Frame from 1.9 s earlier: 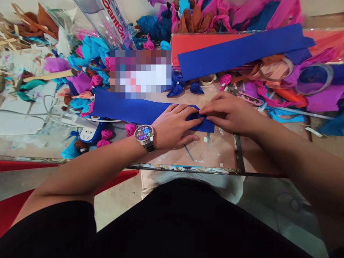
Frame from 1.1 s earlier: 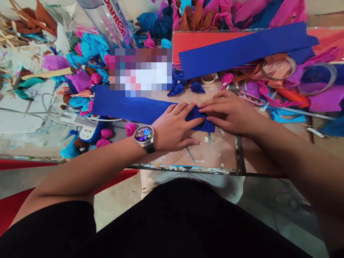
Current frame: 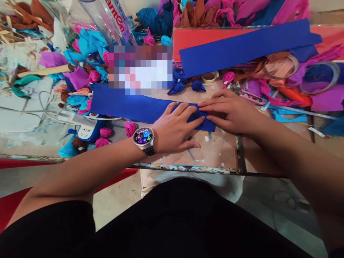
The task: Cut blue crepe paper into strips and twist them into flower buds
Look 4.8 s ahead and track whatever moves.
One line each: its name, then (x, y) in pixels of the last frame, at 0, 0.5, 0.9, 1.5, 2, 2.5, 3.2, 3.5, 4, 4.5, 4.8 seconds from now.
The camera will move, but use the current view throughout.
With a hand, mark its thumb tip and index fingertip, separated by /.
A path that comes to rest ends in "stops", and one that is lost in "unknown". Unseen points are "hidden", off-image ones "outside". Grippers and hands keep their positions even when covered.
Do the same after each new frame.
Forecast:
left hand: (201, 148)/(204, 119) (202, 148)/(204, 117) (201, 147)/(204, 117) (201, 144)/(204, 111) (203, 144)/(206, 110) (202, 142)/(204, 111) (202, 139)/(199, 110) (202, 136)/(197, 108) (193, 120)/(195, 96) (191, 114)/(194, 110) (191, 114)/(194, 113)
right hand: (208, 118)/(196, 113) (207, 119)/(196, 108) (208, 116)/(197, 103) (212, 117)/(203, 118) (217, 117)/(205, 122) (221, 120)/(211, 128) (220, 116)/(210, 121) (218, 119)/(211, 124) (202, 120)/(202, 111) (200, 125)/(195, 117) (200, 126)/(193, 118)

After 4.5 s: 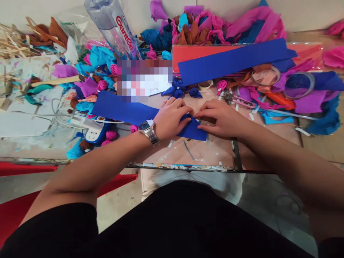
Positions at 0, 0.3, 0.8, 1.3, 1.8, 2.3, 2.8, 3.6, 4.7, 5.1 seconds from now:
blue crepe paper strip: (148, 115) (147, 114) (148, 113) (179, 105) (175, 140) (159, 154) (158, 155) (163, 151) stops
left hand: (189, 118)/(192, 114) (189, 118)/(192, 116) (189, 115)/(193, 116) (181, 106)/(183, 96) (173, 145)/(200, 110) (181, 118)/(181, 108) (195, 126)/(190, 128) (194, 126)/(192, 127) (197, 123)/(193, 123) (196, 120)/(193, 122)
right hand: (198, 127)/(193, 120) (198, 128)/(192, 121) (197, 127)/(196, 123) (215, 99)/(217, 103) (219, 95)/(222, 98) (199, 117)/(203, 120) (195, 126)/(197, 129) (194, 124)/(196, 127) (198, 121)/(194, 119) (198, 119)/(193, 118)

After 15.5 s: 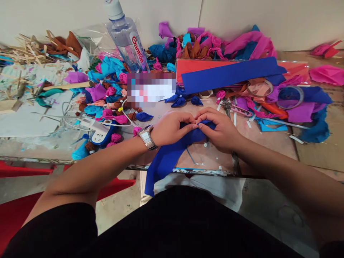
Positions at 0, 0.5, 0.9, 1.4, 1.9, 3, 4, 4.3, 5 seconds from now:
blue crepe paper strip: (169, 155) (169, 156) (168, 156) (168, 156) (169, 155) (166, 152) (160, 155) (159, 156) (158, 157)
left hand: (198, 126)/(196, 128) (198, 126)/(196, 128) (198, 127)/(196, 128) (198, 126)/(195, 127) (195, 126)/(195, 126) (197, 122)/(194, 127) (197, 124)/(192, 129) (198, 128)/(194, 130) (195, 134)/(193, 135)
right hand: (198, 124)/(197, 126) (198, 124)/(197, 126) (197, 126)/(196, 128) (196, 126)/(196, 127) (196, 125)/(196, 127) (201, 120)/(200, 122) (207, 115)/(201, 114) (198, 125)/(196, 124) (198, 131)/(195, 129)

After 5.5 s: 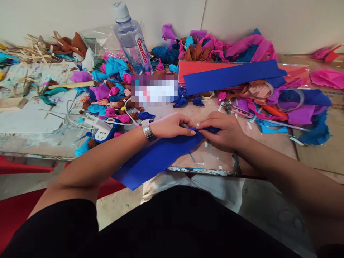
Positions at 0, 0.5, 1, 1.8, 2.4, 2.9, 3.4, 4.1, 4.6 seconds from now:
left hand: (197, 134)/(197, 135) (198, 131)/(194, 133) stops

